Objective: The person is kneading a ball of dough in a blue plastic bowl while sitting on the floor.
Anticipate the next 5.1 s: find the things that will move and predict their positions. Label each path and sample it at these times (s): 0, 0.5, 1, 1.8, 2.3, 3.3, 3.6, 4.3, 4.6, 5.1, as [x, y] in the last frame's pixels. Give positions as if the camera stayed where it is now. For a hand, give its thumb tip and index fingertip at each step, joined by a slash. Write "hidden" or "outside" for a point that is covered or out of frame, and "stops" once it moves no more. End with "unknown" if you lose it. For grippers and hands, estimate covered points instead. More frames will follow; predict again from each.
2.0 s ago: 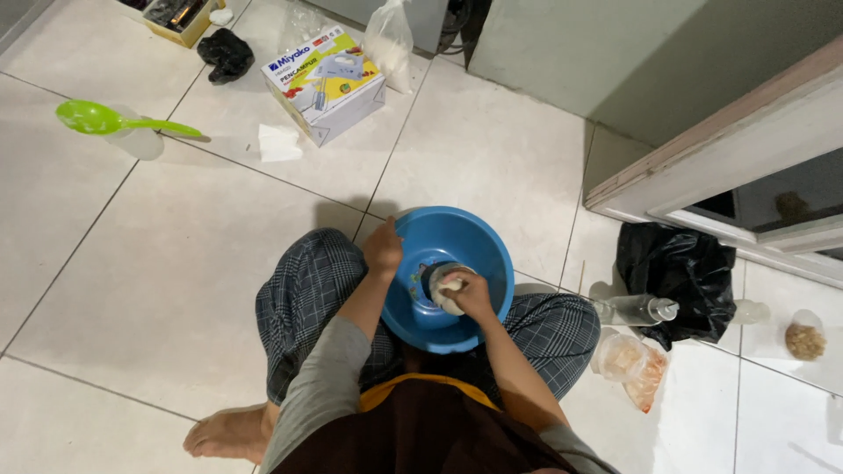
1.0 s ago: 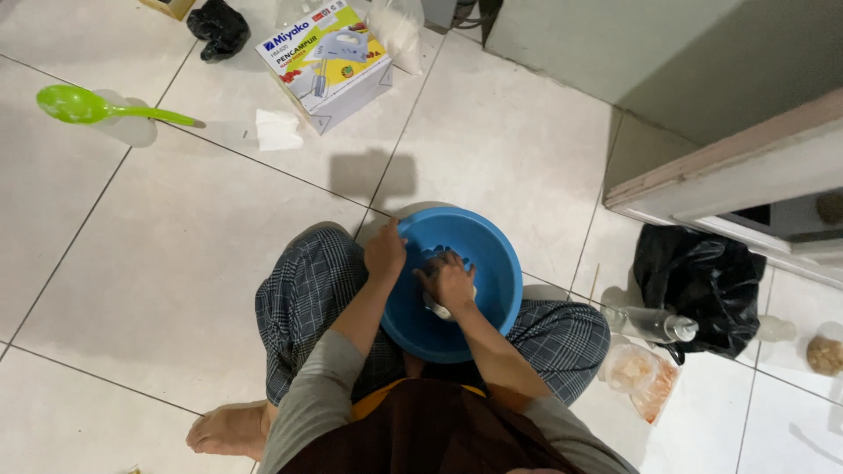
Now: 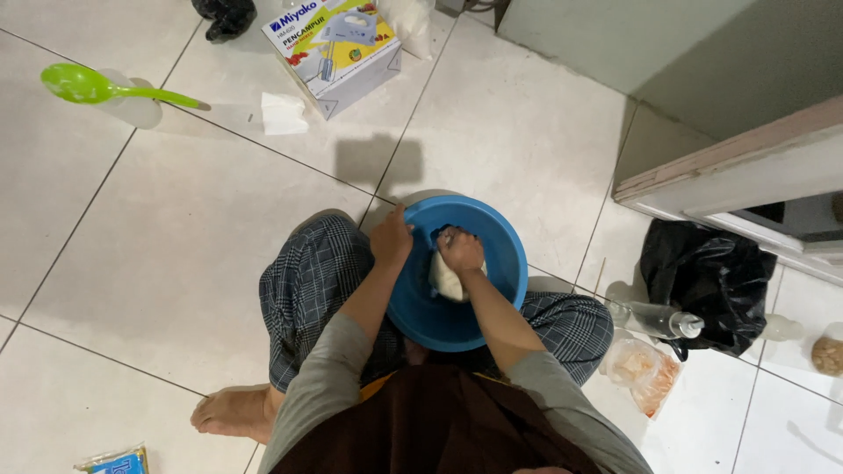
ball of dough: [453, 273] [446, 329] [448, 295] [436, 278] [441, 267] [439, 308] [440, 318] [460, 279] [461, 276] [452, 280]
right hand: [442, 237]/[445, 240] [442, 306]/[443, 307] [463, 279]/[463, 293] [434, 265]/[444, 270] [445, 232]/[446, 238] [427, 300]/[440, 286] [431, 300]/[444, 303] [441, 307]/[440, 302] [452, 304]/[456, 305] [452, 233]/[452, 226]

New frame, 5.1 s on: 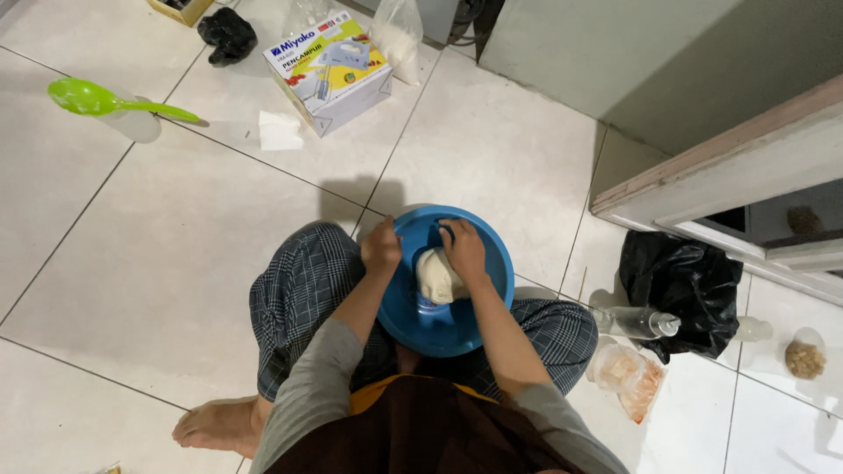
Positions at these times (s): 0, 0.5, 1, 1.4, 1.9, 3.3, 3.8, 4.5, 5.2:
ball of dough: [441, 275] [446, 309] [445, 305] [437, 291] [436, 281] [447, 287] [439, 292] [441, 289] [443, 272]
right hand: [441, 229]/[441, 224] [408, 291]/[422, 289] [414, 308]/[417, 297] [405, 266]/[412, 262] [412, 242]/[413, 241] [442, 293]/[433, 289] [457, 282]/[443, 266] [423, 268]/[426, 269] [431, 235]/[435, 249]

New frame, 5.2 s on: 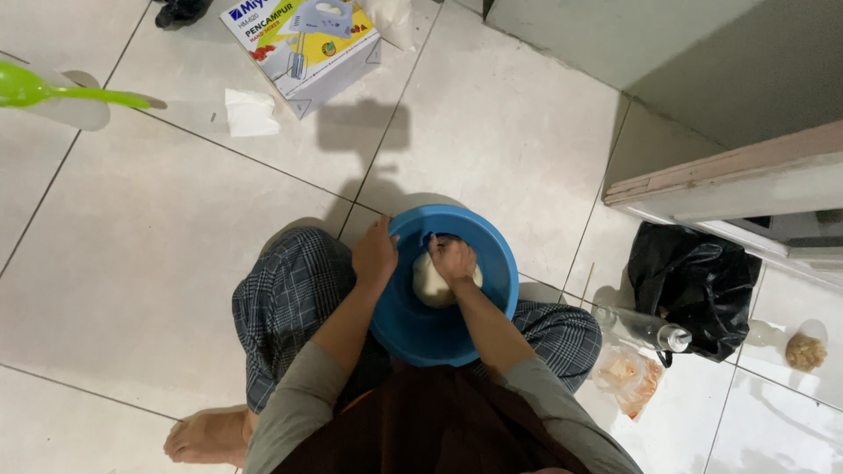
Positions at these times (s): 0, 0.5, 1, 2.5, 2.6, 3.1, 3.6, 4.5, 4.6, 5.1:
ball of dough: [445, 276] [443, 292] [435, 323] [430, 279] [431, 284] [440, 307] [433, 294] [434, 289] [434, 293] [433, 315]
right hand: [432, 237]/[437, 251] [436, 266]/[435, 264] [423, 338]/[431, 296] [401, 270]/[405, 260] [405, 277]/[410, 268] [414, 307]/[425, 305] [412, 267]/[416, 261] [412, 255]/[419, 251] [412, 265]/[420, 257] [394, 313]/[402, 310]

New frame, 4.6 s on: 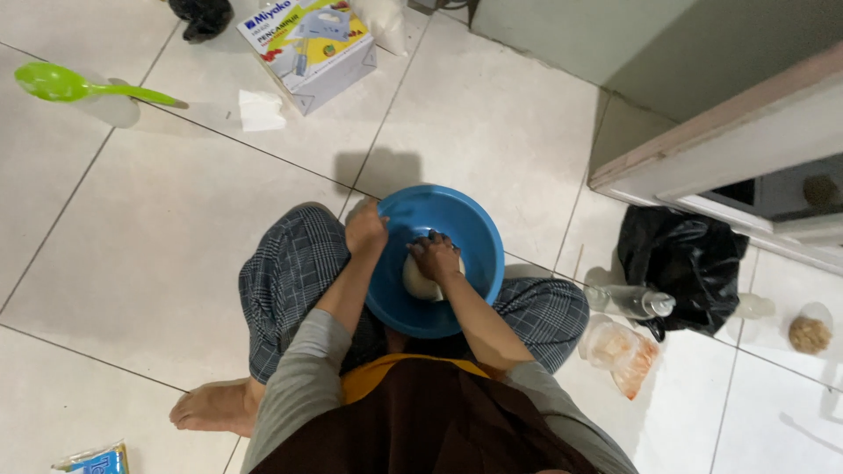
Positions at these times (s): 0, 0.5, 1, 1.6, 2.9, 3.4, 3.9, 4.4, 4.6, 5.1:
ball of dough: [431, 274] [429, 290] [421, 280] [409, 277] [399, 280] [399, 277] [400, 275] [407, 278] [400, 280] [398, 281]
blue plastic bowl: [432, 261] [428, 258] [426, 258] [417, 256] [401, 254] [400, 251] [403, 247] [414, 249] [402, 252] [403, 259]
left hand: [387, 216]/[374, 202] [380, 215]/[368, 199] [380, 216]/[370, 203] [374, 214]/[363, 202] [362, 216]/[348, 205] [361, 213]/[348, 203] [358, 214]/[348, 208] [367, 214]/[360, 208] [361, 216]/[349, 198] [366, 218]/[353, 198]
right hand: [408, 246]/[417, 241] [393, 289]/[400, 287] [376, 285]/[390, 274] [375, 267]/[382, 265] [374, 271]/[380, 268] [390, 282]/[386, 247] [393, 279]/[394, 247] [395, 281]/[406, 252] [385, 287]/[394, 253] [397, 300]/[413, 254]

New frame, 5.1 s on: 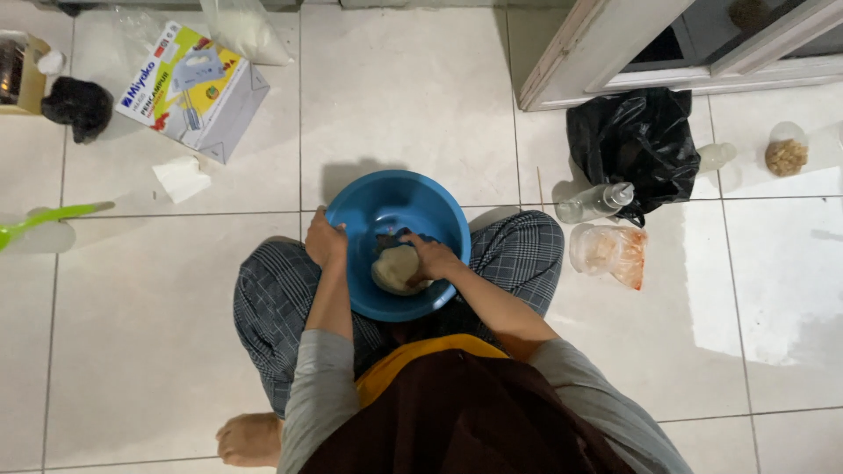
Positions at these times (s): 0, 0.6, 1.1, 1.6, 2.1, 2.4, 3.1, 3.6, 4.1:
ball of dough: [399, 269] [416, 254] [407, 250] [402, 249] [380, 217] [396, 243] [402, 244] [407, 250] [388, 243]
blue plastic bowl: [395, 245] [412, 245] [410, 252] [401, 244] [397, 234] [404, 238] stops
left hand: [342, 224]/[321, 211] [364, 215]/[341, 217] [352, 221]/[336, 210] [339, 229]/[321, 219] [333, 235]/[318, 226] [350, 204]/[331, 201] [344, 214]/[324, 206] [340, 220]/[324, 215] [336, 224]/[325, 222]
right hand: [405, 287]/[402, 237] [380, 284]/[383, 255] [371, 248]/[383, 238] [367, 252]/[374, 242] [362, 240]/[360, 226] [403, 259]/[388, 257] [366, 248]/[376, 234] [378, 258]/[381, 241] [393, 271]/[380, 236]

